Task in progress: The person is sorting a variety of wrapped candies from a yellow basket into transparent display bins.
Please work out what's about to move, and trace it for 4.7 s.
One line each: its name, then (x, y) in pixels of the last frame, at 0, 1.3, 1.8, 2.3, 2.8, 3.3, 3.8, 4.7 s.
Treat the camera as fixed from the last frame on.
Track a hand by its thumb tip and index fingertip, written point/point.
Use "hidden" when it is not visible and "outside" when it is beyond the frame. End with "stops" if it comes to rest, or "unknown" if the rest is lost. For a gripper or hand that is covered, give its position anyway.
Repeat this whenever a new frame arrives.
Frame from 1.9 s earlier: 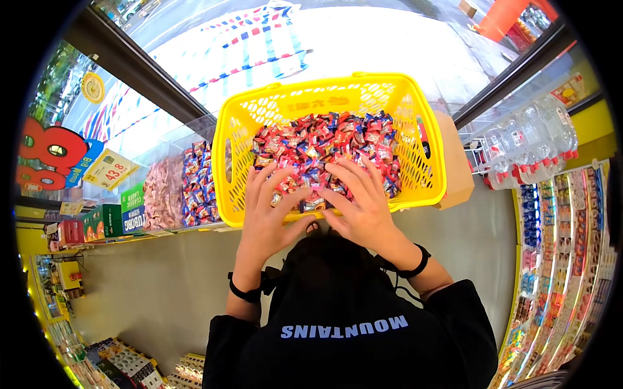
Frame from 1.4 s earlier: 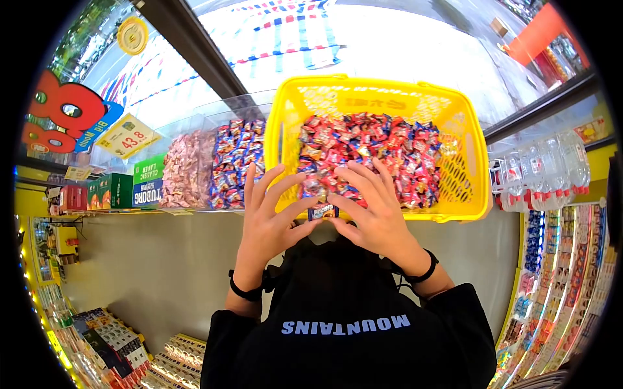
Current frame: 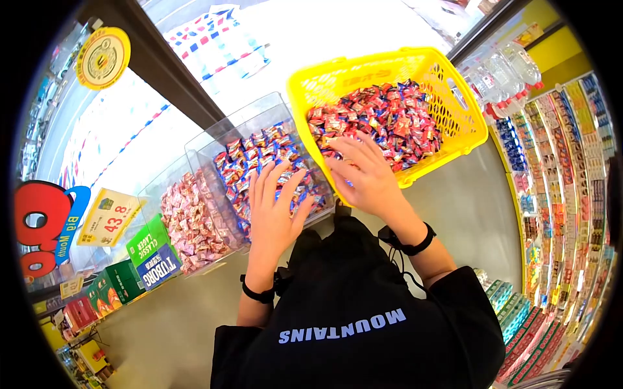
blue wrapped candy: hidden hidden hidden hidden (408, 148) (415, 150) (418, 159) (291, 237)
left hand: (307, 199)/(300, 173) (388, 157)/(386, 141) (392, 156)/(384, 142) (393, 157)/(384, 142) (407, 158)/(402, 144) (402, 150)/(409, 141) (417, 169)/(410, 158) (291, 245)/(275, 235)
right hand: (335, 174)/(331, 163) (444, 128)/(439, 117) (404, 146)/(395, 142) (404, 137)/(398, 130) (420, 152)/(417, 140) (425, 155)/(419, 140) (431, 156)/(426, 149) (302, 239)/(294, 223)

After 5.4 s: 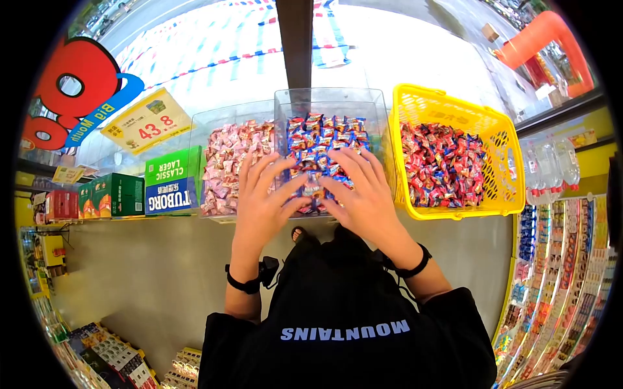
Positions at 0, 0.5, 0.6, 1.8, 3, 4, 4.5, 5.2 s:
blue wrapped candy: (313, 192) (299, 140) (299, 136) hidden hidden hidden hidden hidden
left hand: (302, 200)/(302, 174) (281, 193)/(277, 160) (282, 192)/(278, 160) (401, 224)/(411, 185) (441, 192)/(443, 172) (452, 194)/(455, 183) (452, 195)/(456, 184) (439, 193)/(450, 179)
right hand: (328, 201)/(327, 182) (299, 151)/(304, 136) (297, 145)/(304, 131) (435, 209)/(446, 186) (464, 167)/(459, 157) (461, 194)/(464, 183) (466, 194)/(471, 186) (450, 191)/(453, 183)

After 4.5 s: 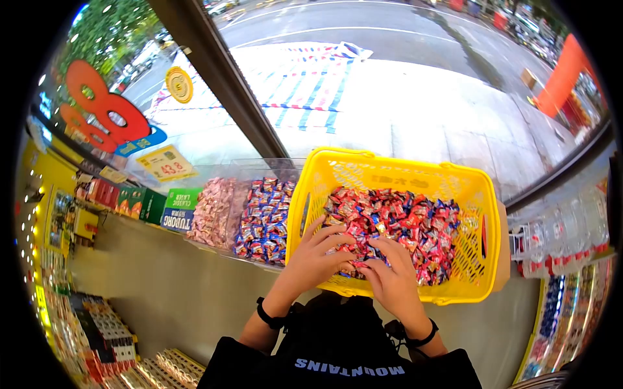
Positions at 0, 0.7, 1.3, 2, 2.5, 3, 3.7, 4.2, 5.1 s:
blue wrapped candy: (358, 263) (318, 261) (312, 229) (295, 187) hidden hidden hidden hidden hidden
left hand: (350, 268)/(352, 257) (311, 261)/(313, 249) (305, 230)/(302, 223) (296, 186)/(297, 173) (315, 230)/(323, 207) (334, 261)/(342, 231) (333, 263)/(343, 237) (332, 262)/(341, 238) (330, 260)/(337, 236)
right hand: (363, 270)/(368, 262) (327, 262)/(333, 254) (324, 250)/(331, 239) (323, 252)/(331, 238) (323, 256)/(328, 240) (354, 255)/(361, 242) (359, 255)/(366, 243) (357, 258)/(361, 249) (432, 241)/(434, 233)

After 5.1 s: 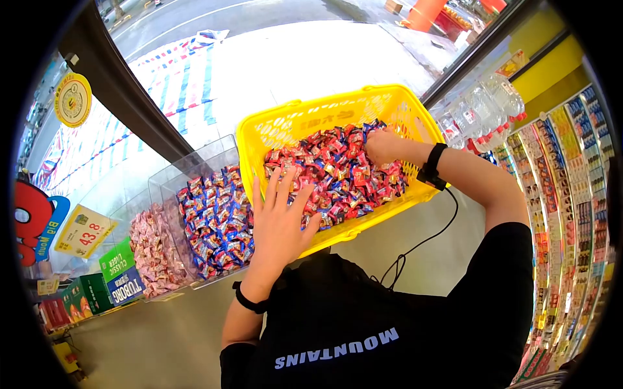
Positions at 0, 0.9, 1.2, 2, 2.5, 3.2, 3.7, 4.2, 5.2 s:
blue wrapped candy: hidden (316, 221) (300, 226) (228, 201) (219, 184) hidden hidden hidden hidden
left hand: (315, 215)/(310, 188) (308, 231)/(308, 213) (295, 235)/(293, 219) (230, 207)/(222, 194) (219, 190)/(214, 180) (271, 205)/(264, 172) (319, 216)/(314, 180) (316, 219)/(313, 181) (317, 215)/(305, 174)
right hand: (377, 161)/(375, 154) (325, 222)/(328, 214) (311, 230)/(299, 210) (306, 224)/(294, 197) (309, 217)/(298, 188) (308, 217)/(303, 192) (377, 186)/(375, 169) (345, 154)/(340, 135) (351, 210)/(321, 173)

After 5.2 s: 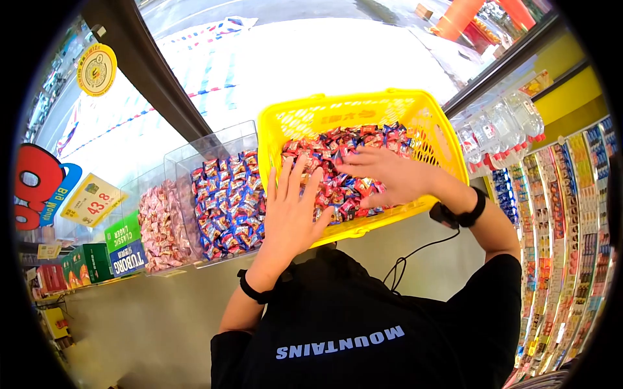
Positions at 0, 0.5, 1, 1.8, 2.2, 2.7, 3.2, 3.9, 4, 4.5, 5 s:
blue wrapped candy: hidden (343, 205) (316, 212) (233, 162) hidden hidden hidden hidden hidden hidden hidden
left hand: (328, 209)/(322, 167) (313, 204)/(318, 187) (316, 221)/(311, 203) (234, 167)/(229, 159) (224, 162)/(220, 142) (336, 204)/(331, 169) (329, 199)/(321, 165) (332, 204)/(330, 174) (333, 206)/(330, 175) (330, 202)/(324, 175) (338, 207)/(339, 177)
right hand: (363, 208)/(337, 168) (353, 219)/(341, 191) (333, 210)/(325, 204) (332, 200)/(324, 188) (334, 199)/(326, 186) (365, 198)/(360, 179) (382, 195)/(379, 178) (389, 185)/(388, 169) (397, 175)/(394, 158) (396, 168)/(390, 161) (387, 189)/(385, 181)

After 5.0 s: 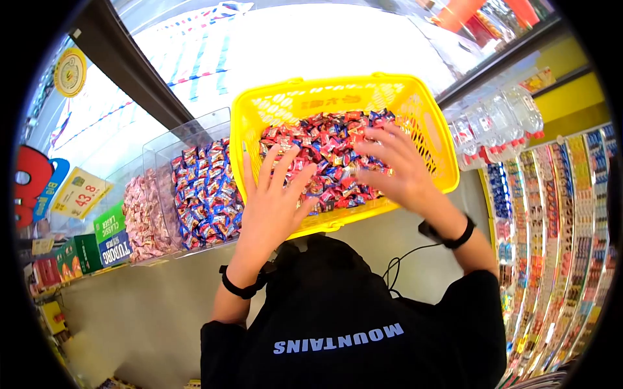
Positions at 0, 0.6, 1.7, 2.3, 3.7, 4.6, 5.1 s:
blue wrapped candy: (354, 177) (349, 206) (201, 235) (194, 201) hidden hidden hidden
left hand: (312, 199)/(311, 167) (349, 218)/(341, 200) (202, 239)/(192, 229) (171, 230)/(165, 208) (309, 205)/(309, 165) (308, 198)/(301, 170) (307, 198)/(298, 172)
right hand: (364, 181)/(361, 172) (364, 209)/(361, 203) (215, 239)/(204, 223) (198, 207)/(194, 193) (356, 203)/(356, 185) (328, 166)/(331, 150) (321, 165)/(313, 157)

